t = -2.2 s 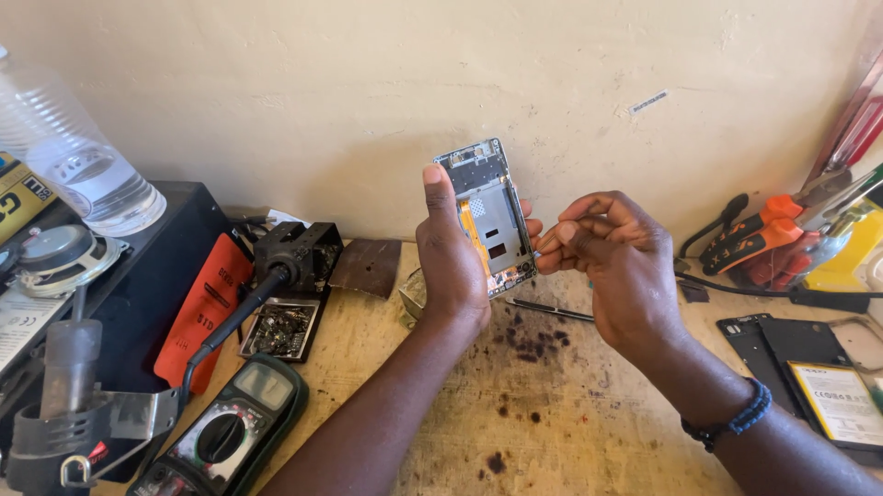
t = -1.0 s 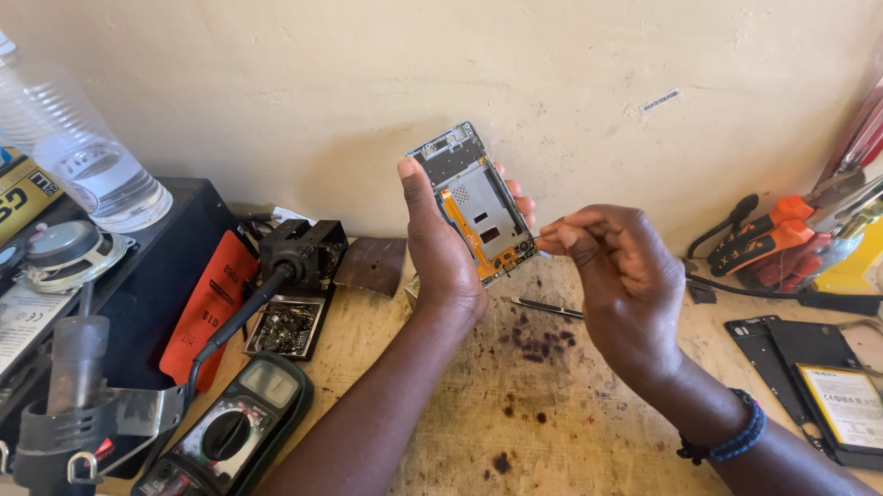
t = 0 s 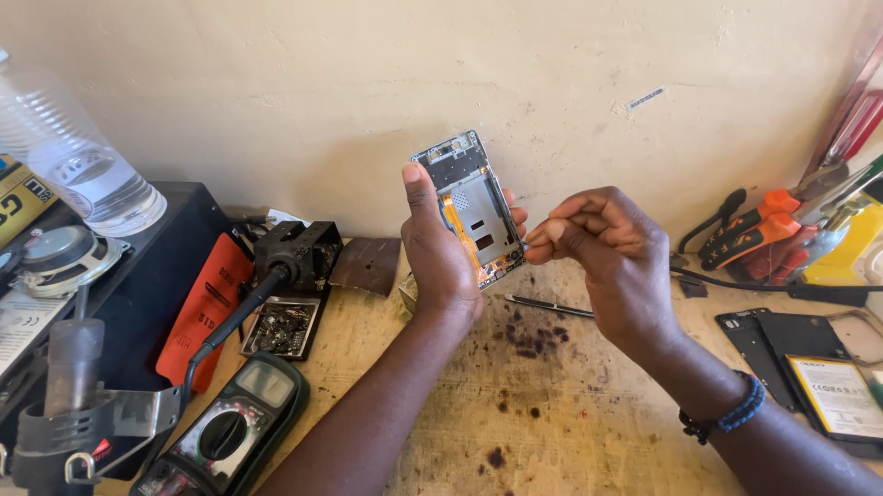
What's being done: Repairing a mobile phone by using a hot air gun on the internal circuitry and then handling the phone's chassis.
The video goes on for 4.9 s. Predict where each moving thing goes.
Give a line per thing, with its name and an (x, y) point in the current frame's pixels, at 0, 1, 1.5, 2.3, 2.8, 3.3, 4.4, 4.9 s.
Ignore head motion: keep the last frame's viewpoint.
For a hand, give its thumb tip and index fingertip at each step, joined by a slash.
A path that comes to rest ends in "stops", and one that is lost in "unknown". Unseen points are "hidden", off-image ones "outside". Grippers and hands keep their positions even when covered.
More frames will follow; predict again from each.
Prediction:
opened phone chassis with orange flex cable: (470, 209) (470, 202) (467, 203) (466, 210) (467, 210) (466, 209) (458, 204) (450, 206)
thin metal pry blade: (535, 238) (550, 225) (547, 235) (547, 238) (547, 240) (546, 241) (530, 246) (525, 251)
left hand: (409, 170)/(491, 180) (394, 169)/(500, 170) (390, 170)/(496, 169) (396, 177)/(489, 182) (385, 181)/(487, 178) (386, 178)/(491, 176) (381, 164)/(483, 157) (368, 171)/(471, 162)
right hand: (551, 218)/(555, 212) (570, 212)/(586, 202) (557, 232)/(566, 229) (534, 254)/(533, 276) (553, 230)/(574, 234) (553, 230)/(572, 231) (531, 250)/(535, 253) (514, 278)/(508, 277)

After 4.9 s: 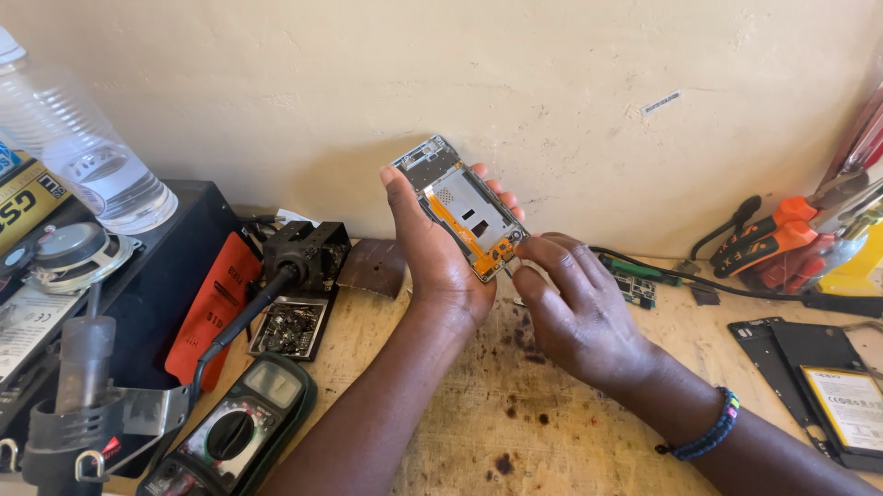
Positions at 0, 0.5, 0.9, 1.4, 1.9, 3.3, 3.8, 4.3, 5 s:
left hand: (379, 172)/(482, 164) (381, 166)/(482, 162) (397, 162)/(493, 160) (385, 169)/(484, 166) (378, 175)/(479, 170) (394, 169)/(499, 167) (385, 173)/(483, 168) (380, 175)/(480, 169) (393, 166)/(495, 166)
right hand: (525, 282)/(519, 281) (536, 267)/(531, 264) (539, 265)/(538, 263) (536, 266)/(536, 270) (529, 270)/(529, 274) (544, 266)/(539, 268) (526, 274)/(524, 273) (535, 270)/(529, 267) (537, 269)/(534, 265)

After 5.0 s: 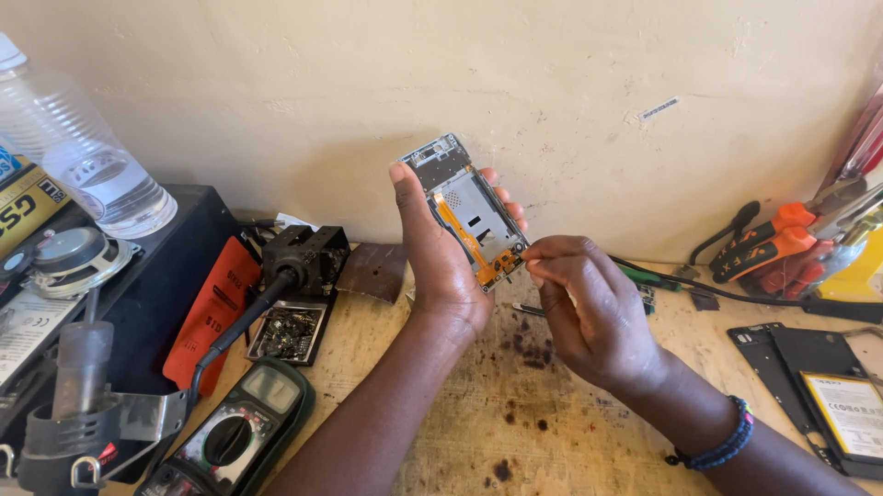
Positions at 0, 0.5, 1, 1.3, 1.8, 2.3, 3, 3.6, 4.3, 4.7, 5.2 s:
opened phone chassis with orange flex cable: (465, 211) (457, 216) (450, 223) (443, 222) (442, 207) (463, 202) (464, 207) (464, 212) (449, 221) (443, 223) (442, 226)
thin metal pry blade: (533, 259) hidden hidden hidden hidden (550, 217) (536, 255) hidden hidden hidden hidden
left hand: (390, 171)/(493, 171) (375, 181)/(475, 175) (366, 196)/(459, 197) (358, 197)/(454, 199) (357, 175)/(456, 169) (379, 161)/(492, 161) (381, 164)/(494, 167) (382, 171)/(492, 178) (364, 192)/(461, 188) (356, 203)/(454, 192) (356, 208)/(452, 195)
right hand: (535, 274)/(531, 269) (520, 276)/(515, 272) (519, 294)/(512, 274) (520, 302)/(500, 272) (580, 259)/(549, 238) (567, 250)/(554, 218) (561, 265)/(545, 250) (537, 299)/(517, 274) (521, 315)/(496, 281) (522, 315)/(492, 281) (535, 316)/(493, 282)

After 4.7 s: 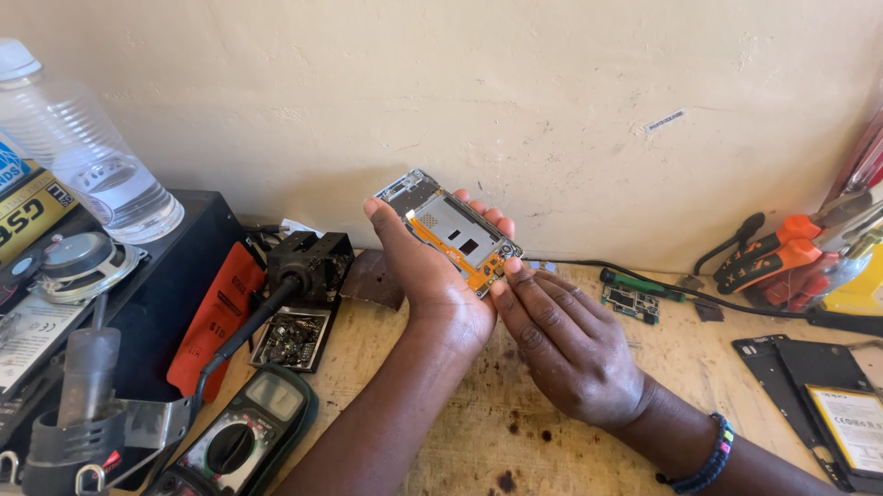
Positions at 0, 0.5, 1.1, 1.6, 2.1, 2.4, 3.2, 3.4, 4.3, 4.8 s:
opened phone chassis with orange flex cable: (448, 231) (447, 234) (453, 227) (456, 224) (457, 225) (459, 225) (464, 232) (459, 234) (441, 234) (464, 214)
left hand: (363, 210)/(461, 201) (362, 215)/(458, 203) (369, 198)/(471, 197) (370, 195)/(478, 193) (373, 193)/(478, 193) (373, 193)/(478, 191) (384, 198)/(479, 208) (378, 201)/(474, 211) (354, 216)/(450, 207) (379, 177)/(492, 175)
right hand: (529, 325)/(499, 290) (542, 327)/(499, 291) (561, 282)/(538, 267) (557, 285)/(546, 268) (553, 285)/(543, 275) (555, 285)/(543, 275) (529, 318)/(513, 299) (522, 324)/(507, 297) (531, 323)/(500, 285) (603, 252)/(583, 241)

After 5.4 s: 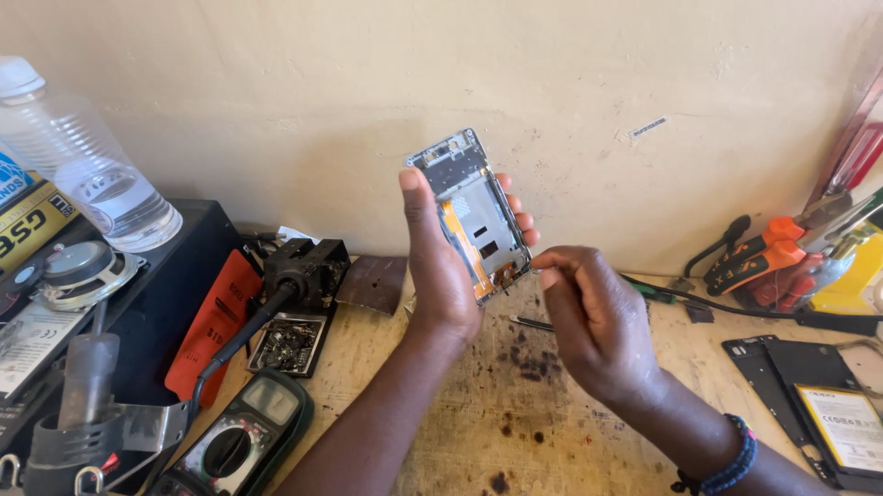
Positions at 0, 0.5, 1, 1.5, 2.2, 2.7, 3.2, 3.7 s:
left hand: (400, 178)/(510, 181) (422, 181)/(527, 191) (396, 172)/(507, 185) (390, 169)/(504, 177) (390, 172)/(503, 176) (394, 172)/(506, 178) stops
right hand: (549, 277)/(536, 267) (537, 278)/(533, 280) (589, 231)/(530, 262) (576, 241)/(566, 257) (562, 260)/(542, 259) stops

